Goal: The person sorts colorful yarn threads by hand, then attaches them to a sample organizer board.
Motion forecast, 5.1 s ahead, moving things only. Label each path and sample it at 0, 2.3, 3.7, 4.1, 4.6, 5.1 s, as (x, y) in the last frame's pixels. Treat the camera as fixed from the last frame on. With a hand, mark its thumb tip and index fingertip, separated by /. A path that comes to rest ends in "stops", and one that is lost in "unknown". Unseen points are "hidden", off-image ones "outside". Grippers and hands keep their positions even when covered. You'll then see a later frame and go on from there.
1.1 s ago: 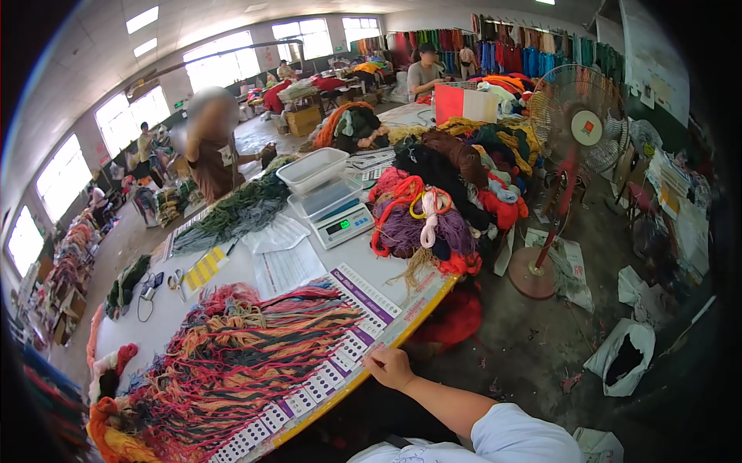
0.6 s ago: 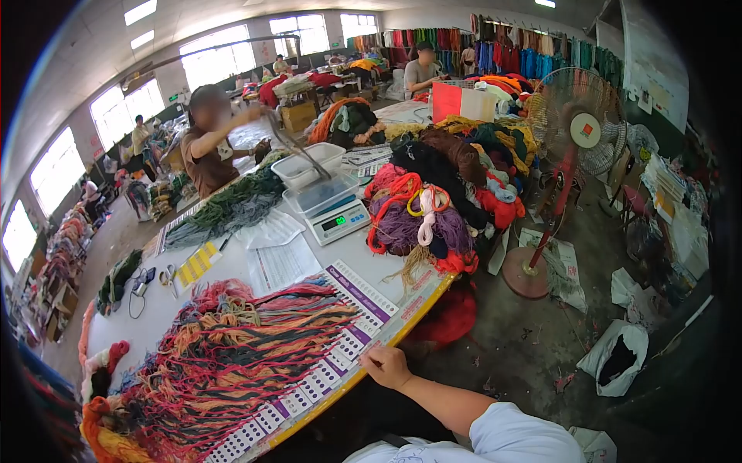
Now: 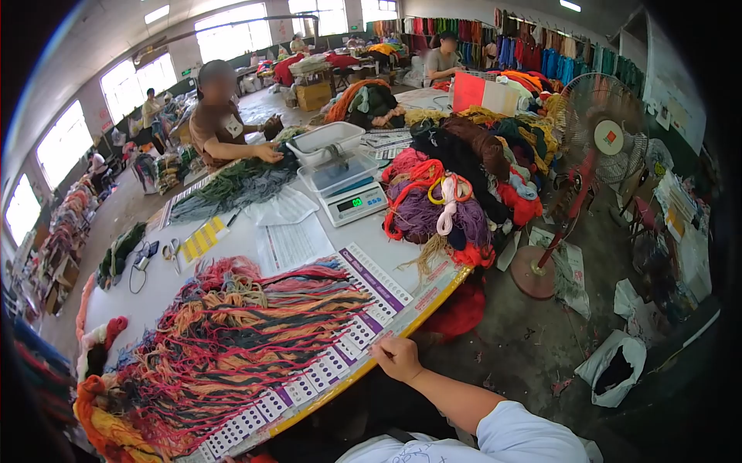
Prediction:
bright orange yarn bundle: hidden hidden outside (287, 428) (271, 409) (230, 426)
left hand: (226, 458)/(231, 448) outside outside/(247, 462) (300, 422)/(284, 406) (279, 401)/(266, 387) (234, 414)/(221, 407)
right hand: (375, 347)/(384, 353) (372, 422)/(367, 414) outside (321, 429)/(320, 429) (366, 331)/(365, 329) (388, 284)/(388, 279)

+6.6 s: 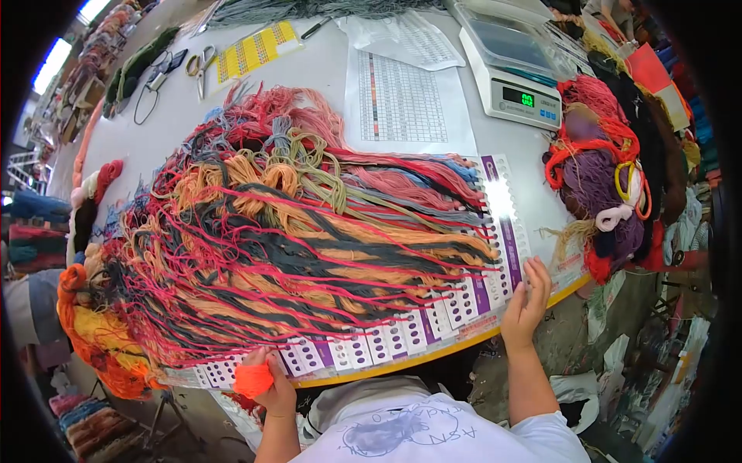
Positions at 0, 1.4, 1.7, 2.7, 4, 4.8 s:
bright orange yarn bundle: (253, 380) (255, 411) (270, 436) (242, 430) (169, 409) (168, 375)
orange yarn strand: hidden hidden hidden hidden (217, 424) (190, 382)
left hand: (270, 359)/(263, 349) (269, 405)/(260, 384) (292, 433)/(283, 414) (254, 437)/(251, 400) (176, 394)/(178, 381) (179, 370)/(183, 373)
right hand: (524, 284)/(527, 264) (439, 347)/(437, 334) (316, 436)/(312, 421) (292, 444)/(290, 441) (183, 385)/(187, 375) (198, 379)/(196, 374)

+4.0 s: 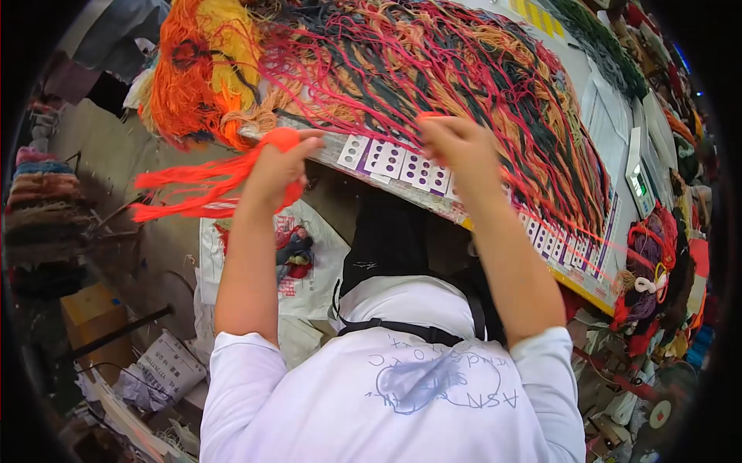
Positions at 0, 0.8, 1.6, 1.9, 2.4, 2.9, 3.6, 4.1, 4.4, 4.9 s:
bright orange yarn bundle: (261, 156) (308, 119) (260, 112) (202, 89) (325, 105) (334, 157) (344, 100) (284, 179) (174, 187) (338, 139)
orange yarn strand: (510, 179) (363, 143) (318, 118) (294, 92) (302, 91) stops
orange yarn strand: hidden hidden hidden hidden hidden hidden hidden (611, 231) (571, 217) (465, 189)
left hand: (314, 140)/(320, 132) (335, 124)/(334, 131) (280, 79)/(267, 86) (177, 10)/(178, 14) (360, 84)/(397, 87) (342, 109)/(387, 113) (379, 135)/(379, 90) (144, 144)/(139, 161) (117, 160)/(133, 132) (369, 149)/(374, 148)
right hand: (427, 123)/(421, 122) (371, 146)/(372, 141) (376, 143)/(376, 132) (377, 146)/(378, 131) (354, 134)/(357, 118) (388, 142)/(372, 141) (392, 152)/(392, 154) (669, 274)/(666, 274) (692, 267)/(692, 250) (392, 146)/(396, 145)

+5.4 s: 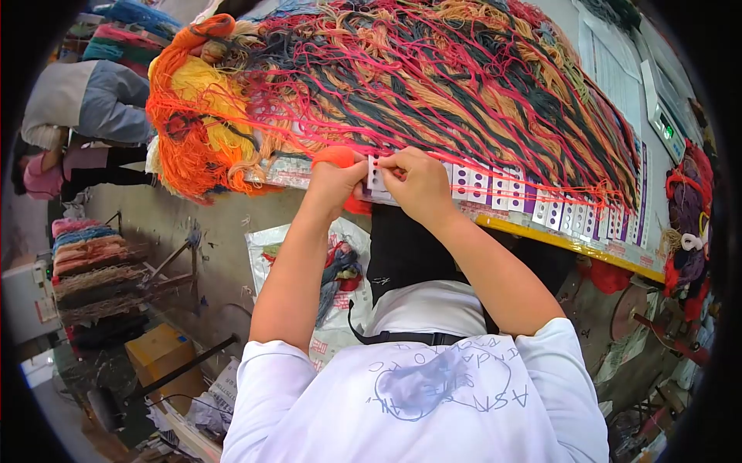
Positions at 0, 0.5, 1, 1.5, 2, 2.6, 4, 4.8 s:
bright orange yarn bundle: (335, 159) (302, 159) (229, 168) (277, 146) (296, 186) (299, 179) (224, 209) (337, 170)
orange yarn strand: (464, 183) (365, 152) (308, 144) hidden hidden hidden hidden hidden
left hand: (366, 162)/(368, 165) (313, 153)/(310, 148) (207, 112)/(201, 121) (278, 99)/(315, 84) (285, 142)/(346, 124) (328, 188)/(348, 129) (256, 162)/(272, 148) (370, 175)/(376, 169)
right hand: (387, 170)/(385, 164) (387, 161)/(392, 159) (394, 161)/(394, 151) (355, 161)/(358, 142) (347, 179)/(331, 189) (361, 185)/(344, 191) (554, 116)/(538, 119) (391, 161)/(394, 161)

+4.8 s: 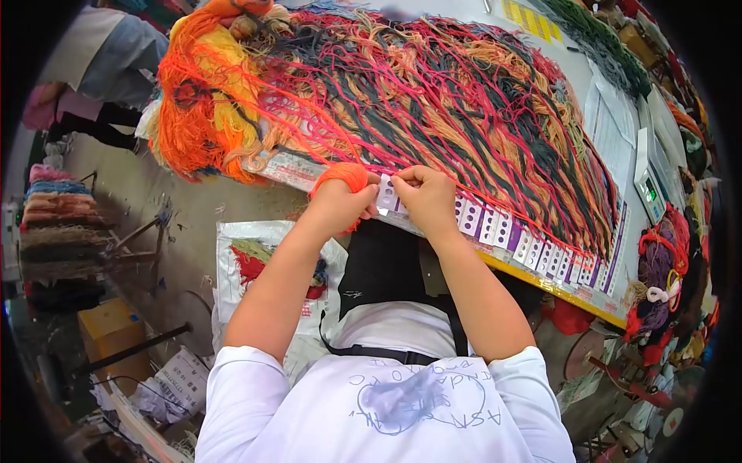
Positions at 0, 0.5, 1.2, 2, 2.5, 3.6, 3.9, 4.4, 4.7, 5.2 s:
bright orange yarn bundle: (342, 177) (355, 169) (343, 156) (339, 152) (235, 98) (345, 178) (288, 182) (386, 190) (383, 191) (245, 194)
orange yarn strand: (475, 199) (475, 199) (395, 182) (384, 171) (320, 108) (327, 113) stops
orange yarn strand: hidden hidden hidden hidden hidden hidden (475, 185) (438, 212) (436, 213) (554, 239)
left hand: (375, 189)/(380, 184) (388, 180)/(386, 188) (374, 171)/(375, 173) (365, 156)/(355, 152) (232, 25)/(234, 25) (368, 172)/(400, 159) (265, 157)/(282, 171) (435, 195)/(452, 176) (427, 202)/(444, 173) (161, 193)/(173, 141)
right hand: (396, 180)/(398, 180) (401, 184)/(402, 179) (403, 190)/(403, 184) (410, 186)/(414, 178) (407, 192)/(415, 178) (406, 203)/(390, 205) (526, 184)/(504, 185) (445, 210)/(429, 219) (445, 211)/(430, 222) (655, 252)/(653, 231)

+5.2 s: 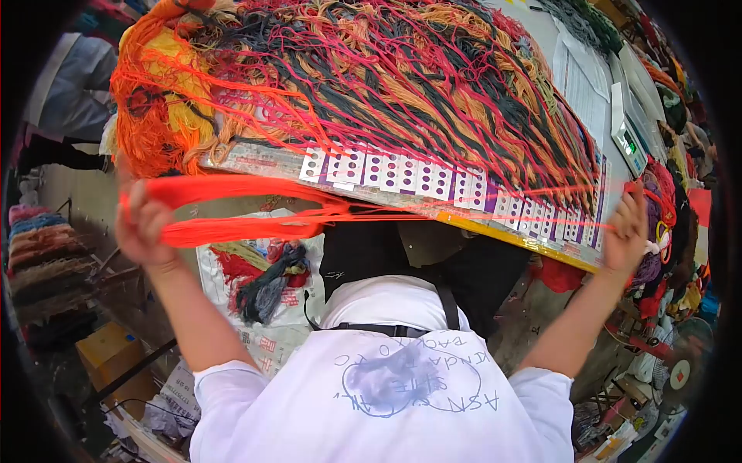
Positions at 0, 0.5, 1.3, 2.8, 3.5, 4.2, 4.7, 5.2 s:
bright orange yarn bundle: (203, 191) (197, 187) (338, 145) (218, 95) (348, 183) (335, 156) (327, 152) (242, 165)
orange yarn strand: (533, 197) (509, 184) (455, 160) (324, 115) hidden hidden hidden hidden
orange yarn strand: hidden hidden hidden hidden hidden (399, 176) (397, 167) (523, 164)
left hand: (120, 206)/(126, 151) (216, 149)/(228, 131) (375, 160)/(373, 168) (235, 52)/(245, 41) (361, 134)/(410, 143) (378, 168)/(398, 134) (370, 175)/(390, 126) (190, 165)/(191, 186)
right hand: (642, 203)/(638, 182) (594, 161)/(586, 142) (387, 171)/(385, 165) (396, 160)/(399, 151) (390, 187)/(379, 189) (411, 175)/(409, 178) (414, 170)/(410, 171) (594, 172)/(593, 173)

